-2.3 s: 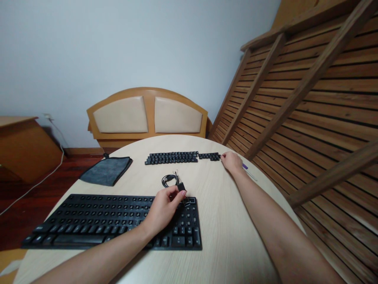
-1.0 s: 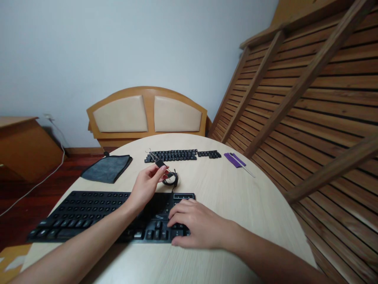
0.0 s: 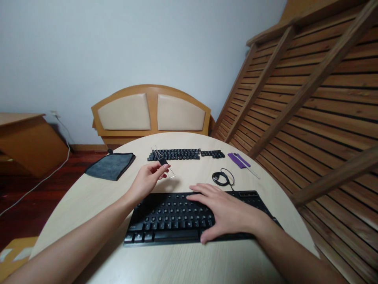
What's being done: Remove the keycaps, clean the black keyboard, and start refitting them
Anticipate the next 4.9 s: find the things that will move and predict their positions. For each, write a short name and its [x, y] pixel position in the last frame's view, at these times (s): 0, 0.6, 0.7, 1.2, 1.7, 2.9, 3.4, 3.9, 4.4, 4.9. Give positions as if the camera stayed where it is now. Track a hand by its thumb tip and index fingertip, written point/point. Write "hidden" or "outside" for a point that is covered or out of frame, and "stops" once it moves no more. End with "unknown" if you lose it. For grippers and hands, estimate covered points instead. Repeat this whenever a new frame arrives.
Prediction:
black keyboard: [200, 216] [223, 216] [224, 220] [226, 216] [229, 217] stops
wire keycap puller with black handle: [163, 163] [170, 169] [174, 173] [180, 183] [181, 183] [163, 196] [163, 196] [163, 195] [166, 190] [177, 175]
wide black Shift keycap: [136, 226] [136, 226] [136, 226] [136, 226] [136, 226] [136, 226] [136, 226] [136, 226] [166, 208] [168, 191]
left hand: [172, 164]/[169, 171] [176, 173]/[174, 179] [178, 179]/[174, 187] [164, 212]/[166, 199] [158, 229]/[168, 202] [161, 223]/[165, 202] [163, 221]/[158, 213] [163, 219]/[160, 213] [166, 211]/[163, 206] [169, 196]/[165, 188]
right hand: [205, 241]/[190, 200] [218, 237]/[203, 193] [202, 215]/[198, 187] [172, 182]/[173, 188] [174, 182]/[175, 185] [155, 202]/[157, 211] [156, 202]/[159, 209] [157, 199]/[158, 209] [158, 192]/[157, 203] [171, 175]/[170, 183]

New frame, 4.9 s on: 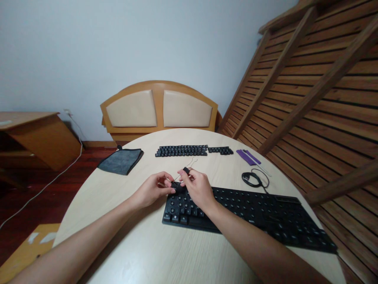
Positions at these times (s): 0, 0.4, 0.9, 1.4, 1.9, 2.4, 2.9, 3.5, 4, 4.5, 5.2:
wire keycap puller with black handle: [185, 171] [190, 169] [188, 171] [185, 173] [184, 174] [184, 174] [184, 174] [192, 188] [191, 194] [184, 204] [192, 187]
wide black Shift keycap: [177, 186] [167, 161] [159, 158] stops
left hand: [178, 191]/[173, 183] [166, 163]/[167, 160] [157, 159]/[155, 157] [156, 159]/[155, 157] [154, 158]/[156, 156] [154, 158]/[156, 156] [154, 158]/[155, 156] [178, 207]/[179, 199] [179, 223]/[183, 204] [180, 220]/[181, 206] [183, 215]/[179, 206]
right hand: [179, 171]/[178, 179] [184, 166]/[181, 171] [181, 170]/[180, 177] [178, 173]/[178, 179] [178, 173]/[178, 180] [178, 173]/[177, 179] [178, 173]/[176, 178] [184, 190]/[183, 200] [182, 196]/[178, 199] [177, 207]/[176, 211] [184, 190]/[181, 198]

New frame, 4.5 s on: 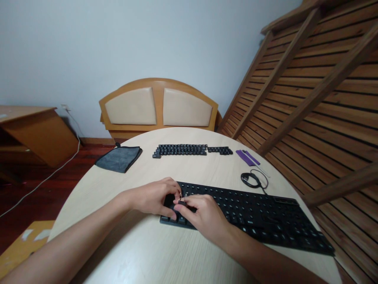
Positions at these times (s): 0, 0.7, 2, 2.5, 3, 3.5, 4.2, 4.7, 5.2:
wire keycap puller with black handle: [182, 204] [192, 186] [195, 172] [200, 171] [204, 177] [202, 182] [199, 189] [196, 194] [191, 207]
small black keycap: hidden [182, 207] [183, 185] [176, 164] [163, 157] stops
left hand: [178, 220]/[180, 206] [182, 214]/[178, 206] [182, 189]/[187, 185] [177, 167]/[178, 164] [165, 158]/[166, 157] [163, 158]/[164, 156] [174, 165]/[175, 161] [181, 195]/[192, 189] [182, 223]/[190, 202]
right hand: [176, 206]/[174, 211] [183, 189]/[179, 197] [185, 174]/[183, 182] [189, 173]/[188, 176] [193, 177]/[193, 182] [192, 183]/[192, 188] [190, 192]/[187, 196] [187, 197]/[189, 206] [185, 211]/[183, 213]

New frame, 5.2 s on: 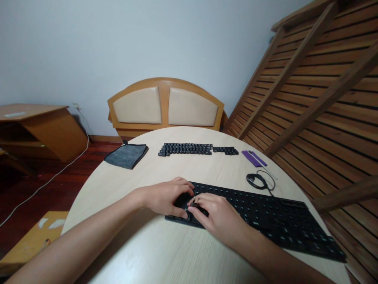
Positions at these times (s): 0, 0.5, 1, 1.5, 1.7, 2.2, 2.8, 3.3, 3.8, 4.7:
wire keycap puller with black handle: [196, 205] [202, 187] [211, 179] [212, 178] [213, 178] [212, 178] stops
small black keycap: hidden [194, 206] [197, 189] [198, 188] [199, 188] [201, 192] [203, 195] [173, 153] [170, 154] [169, 154]
left hand: [186, 219]/[195, 199] [190, 214]/[194, 199] [197, 192]/[196, 187] [198, 192]/[197, 187] [198, 190]/[199, 186] [199, 195]/[199, 191] [200, 201]/[203, 196] [178, 153]/[177, 150] [173, 156]/[173, 155] [172, 156]/[172, 152]
right hand: [190, 208]/[188, 210] [194, 191]/[193, 200] [201, 180]/[197, 187] [203, 177]/[196, 182] [203, 177]/[197, 182] [203, 177]/[195, 183] [201, 181]/[195, 187] [202, 180]/[201, 190] [202, 181]/[201, 190] [202, 184]/[200, 187]

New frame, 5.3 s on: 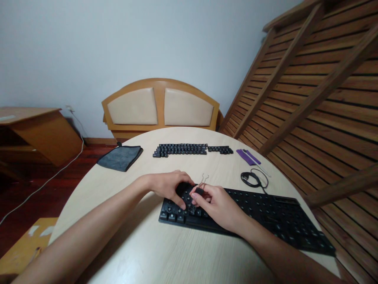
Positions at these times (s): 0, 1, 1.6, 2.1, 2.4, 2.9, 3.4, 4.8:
wire keycap puller with black handle: [200, 192] [193, 204] [200, 189] [213, 174] [216, 171] [217, 172] [216, 173] [214, 173]
small black keycap: hidden hidden [194, 210] [199, 188] [199, 182] [199, 178] [199, 179] [201, 186]
left hand: [185, 212]/[196, 189] [185, 227]/[200, 187] [185, 227]/[198, 191] [199, 190]/[197, 187] [200, 186]/[199, 181] [198, 180]/[201, 177] [199, 184]/[205, 179] [200, 189]/[207, 188]
right hand: [192, 194]/[190, 199] [186, 209]/[187, 215] [191, 193]/[192, 204] [203, 174]/[199, 181] [207, 171]/[200, 176] [206, 170]/[199, 177] [206, 173]/[200, 180] [203, 172]/[200, 181]

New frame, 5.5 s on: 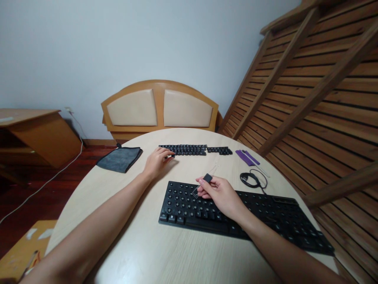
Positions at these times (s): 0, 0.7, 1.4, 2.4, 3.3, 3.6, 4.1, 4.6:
wire keycap puller with black handle: [207, 178] [205, 181] [209, 179] [202, 197] [199, 193] [199, 192] [203, 185] [206, 182]
small black keycap: hidden hidden hidden hidden [195, 209] [195, 209] [193, 200] [192, 195]
left hand: [173, 157]/[175, 155] [168, 157]/[170, 155] [168, 157]/[170, 155] [192, 208]/[199, 197] [181, 203]/[192, 201] [193, 211]/[194, 204] [193, 204]/[193, 201] [191, 199]/[194, 193]
right hand: [197, 179]/[196, 184] [194, 183]/[193, 188] [200, 181]/[199, 189] [195, 201]/[203, 211] [192, 195]/[195, 207] [193, 193]/[195, 206] [194, 187]/[191, 194] [197, 180]/[191, 188]

